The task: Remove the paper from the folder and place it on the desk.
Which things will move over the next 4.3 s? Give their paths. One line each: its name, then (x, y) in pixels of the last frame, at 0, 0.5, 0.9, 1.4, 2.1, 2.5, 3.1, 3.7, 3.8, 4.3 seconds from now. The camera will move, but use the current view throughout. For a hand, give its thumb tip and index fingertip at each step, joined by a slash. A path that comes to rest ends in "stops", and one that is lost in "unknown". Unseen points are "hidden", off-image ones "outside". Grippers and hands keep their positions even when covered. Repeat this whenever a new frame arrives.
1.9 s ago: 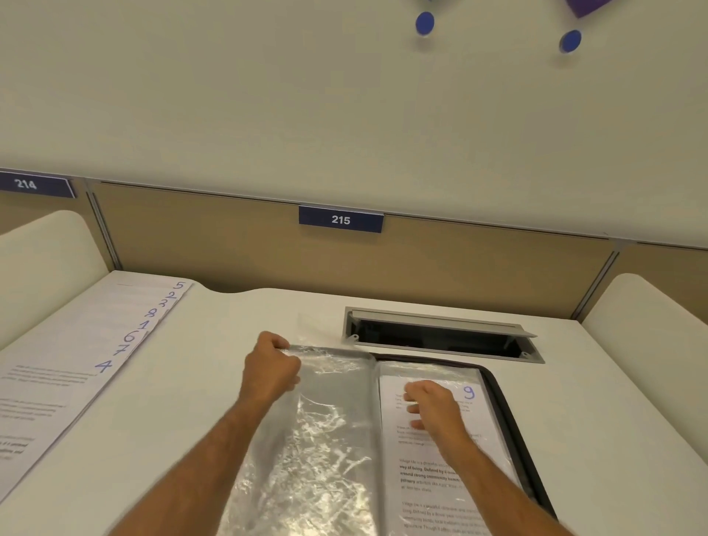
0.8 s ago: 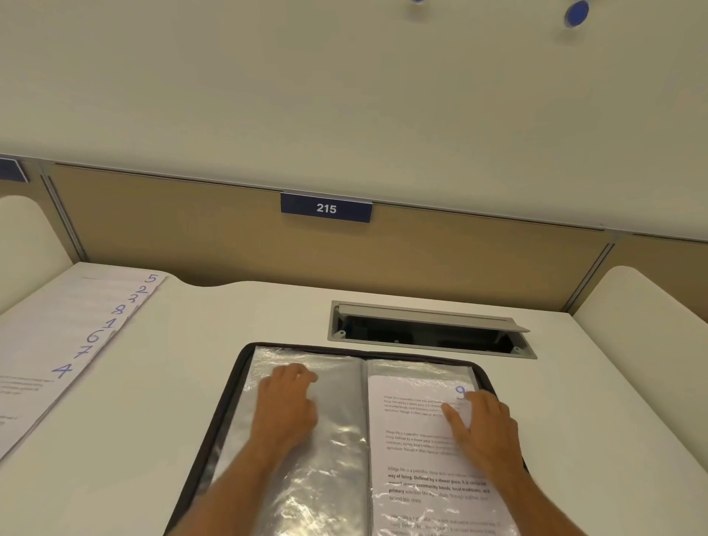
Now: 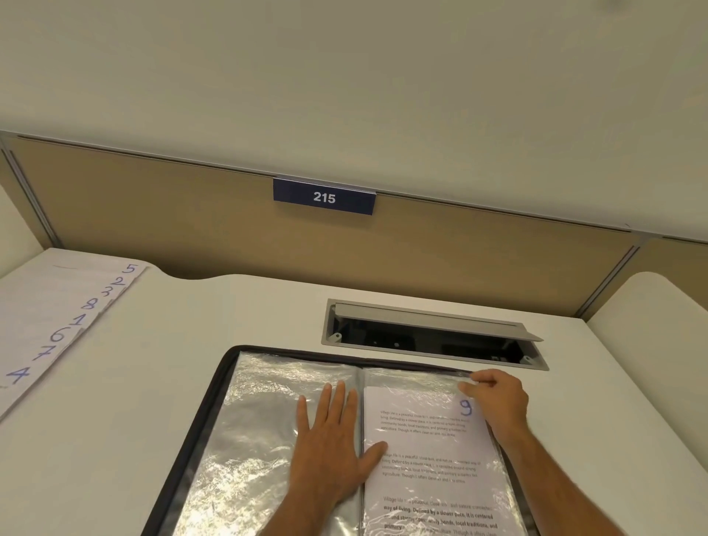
paper sheet numbered 9: (431, 473) (431, 473) (431, 473) (431, 471) (435, 448) (430, 387) (431, 313) (391, 276) (371, 284) (275, 318)
left hand: (385, 446)/(350, 411) (387, 443)/(351, 403) (388, 436)/(351, 379) (385, 445)/(351, 409) (393, 451)/(350, 405) (398, 460)/(350, 407) (399, 458)/(349, 383) (342, 340)/(296, 293) (324, 316)/(276, 275) (176, 307)/(189, 320)
right hand: (462, 383)/(474, 377) (441, 386)/(444, 377) (430, 390)/(430, 386) (425, 375)/(428, 385) (424, 372)/(424, 369) (438, 307)/(430, 306) (459, 247)/(455, 228) (438, 224)/(436, 172) (417, 224)/(416, 163) (328, 252)/(388, 188)

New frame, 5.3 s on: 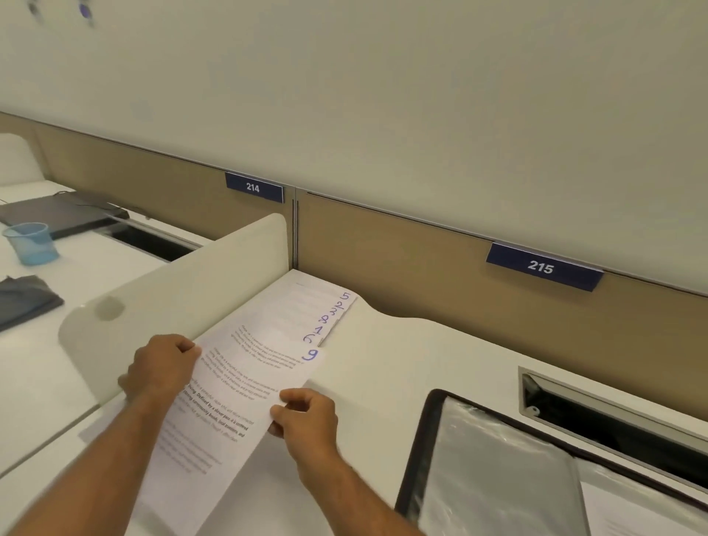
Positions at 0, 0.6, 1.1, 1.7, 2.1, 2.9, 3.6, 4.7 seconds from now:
paper sheet numbered 9: (221, 409) (184, 448) (186, 443) (233, 377) stops
left hand: (194, 348)/(194, 353) (159, 370)/(162, 376) (160, 366)/(162, 370) (221, 350)/(200, 335) (316, 357)/(290, 328) (575, 534)/(515, 456) outside outside
right hand: (274, 415)/(278, 402) (242, 437)/(246, 424) (239, 435)/(244, 423) (266, 390)/(276, 384) (342, 405)/(369, 358) outside outside outside

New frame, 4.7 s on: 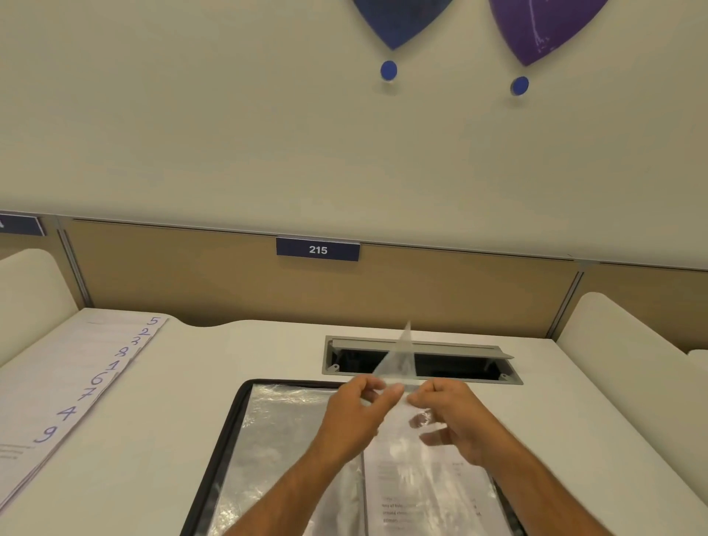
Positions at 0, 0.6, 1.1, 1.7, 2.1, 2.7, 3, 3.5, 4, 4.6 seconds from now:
paper sheet numbered 10: (429, 484) (429, 484) (429, 484) (429, 484) (429, 484) (429, 484) (429, 484) (432, 477) (428, 437) (405, 322)
left hand: (402, 384)/(388, 384) (333, 388)/(331, 364) (245, 440)/(232, 396) (310, 429)/(313, 403) (382, 449)/(352, 418) (382, 451)/(351, 417) (381, 449)/(351, 416) (383, 449)/(352, 413) (389, 457)/(351, 416) (390, 459)/(351, 403)
right hand: (407, 395)/(410, 403) (397, 407)/(377, 406) (432, 466)/(438, 438) (429, 430)/(437, 438) (407, 403)/(408, 381) (404, 397)/(402, 389) (404, 405)/(399, 405) (408, 404)/(403, 407) (403, 357)/(398, 362) (413, 267)/(412, 274)

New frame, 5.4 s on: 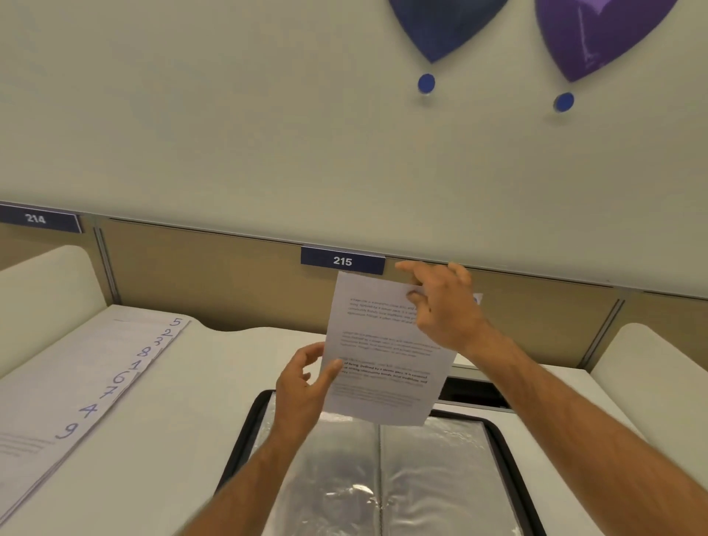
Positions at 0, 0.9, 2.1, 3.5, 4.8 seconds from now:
black folder with clear sleeves: (381, 488) (381, 488) (381, 488) (381, 488) (426, 511)
paper sheet numbered 10: (393, 351) (176, 421) outside outside outside
left hand: (339, 360)/(330, 346) (96, 385)/(98, 394) outside (79, 397)/(54, 356) (356, 521)/(327, 477)
right hand: (411, 292)/(399, 263) (217, 422)/(241, 398) outside (120, 441)/(175, 373) (449, 528)/(475, 481)

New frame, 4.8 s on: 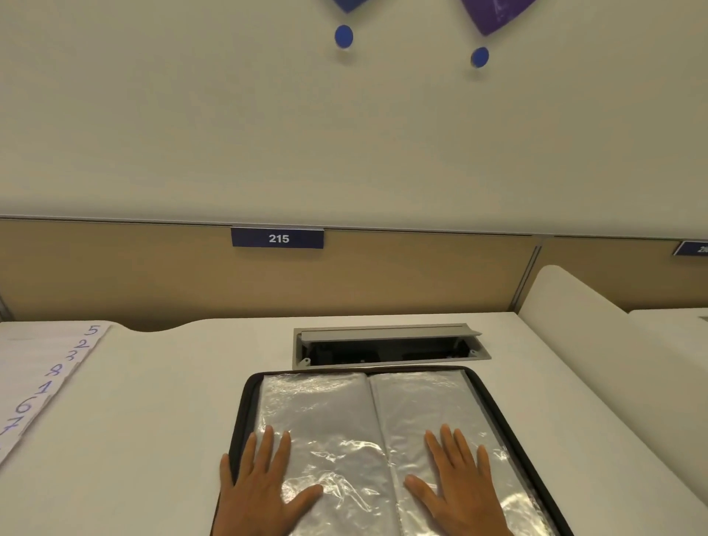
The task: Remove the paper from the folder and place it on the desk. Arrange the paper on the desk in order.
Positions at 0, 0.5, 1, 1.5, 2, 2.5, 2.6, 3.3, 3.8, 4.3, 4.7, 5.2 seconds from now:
black folder with clear sleeves: (389, 464) (437, 452) (466, 440) (480, 436) (485, 425) (467, 395) stops
paper sheet numbered 1: (17, 385) (17, 385) (17, 385) (17, 385) (17, 385) (17, 385) (17, 385) (17, 385) (17, 385) (17, 385) (17, 385) outside
left hand: (322, 492)/(289, 457) (396, 465)/(357, 439) (442, 435)/(399, 405) (458, 434)/(415, 416) (467, 424)/(422, 384) (390, 425)/(367, 390) (370, 432)/(345, 395) (125, 498)/(116, 484) (9, 523)/(14, 512) outside outside outside
right hand: (409, 476)/(429, 428) (479, 448)/(486, 408) (516, 423)/(517, 388) (534, 417)/(531, 384) (538, 417)/(534, 385) (485, 392)/(488, 369) (454, 396)/(460, 370) (171, 487)/(229, 416) (50, 528)/(130, 441) (31, 423)/(54, 403) (24, 382)/(38, 365) (17, 392)/(38, 380)

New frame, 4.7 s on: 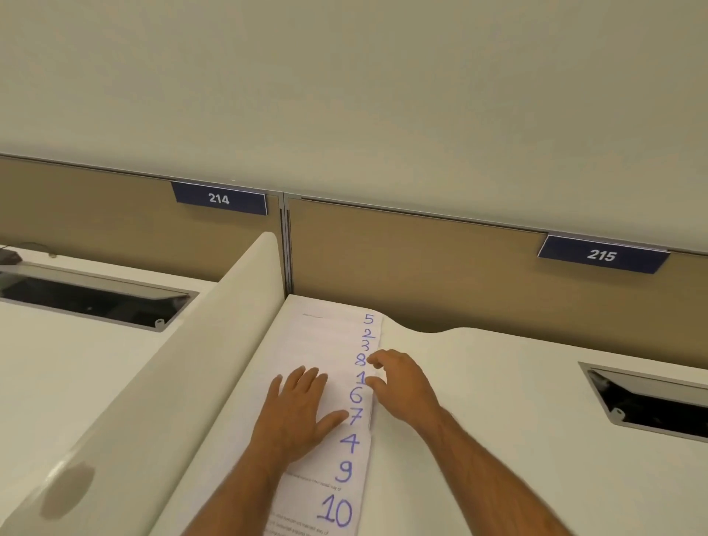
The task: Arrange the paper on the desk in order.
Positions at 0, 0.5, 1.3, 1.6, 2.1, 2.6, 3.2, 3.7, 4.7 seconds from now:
paper sheet numbered 1: (326, 374) (324, 372) (360, 343) (408, 320) (509, 393) (499, 425) (492, 427) (489, 420) (489, 420)
left hand: (344, 409)/(321, 390) (338, 417)/(317, 388) (338, 421)/(314, 385) (356, 394)/(315, 348) (458, 391)/(459, 393) (465, 410)/(443, 394) (467, 410)/(429, 394) (387, 394)/(364, 377) (368, 368)/(348, 329)
right hand: (366, 374)/(366, 357) (339, 376)/(346, 365) (384, 275)/(385, 274) (446, 258)/(452, 254) (551, 323)/(558, 307) (526, 427)/(536, 395) (516, 421)/(520, 407) (471, 378)/(476, 374) (365, 325)/(369, 329)

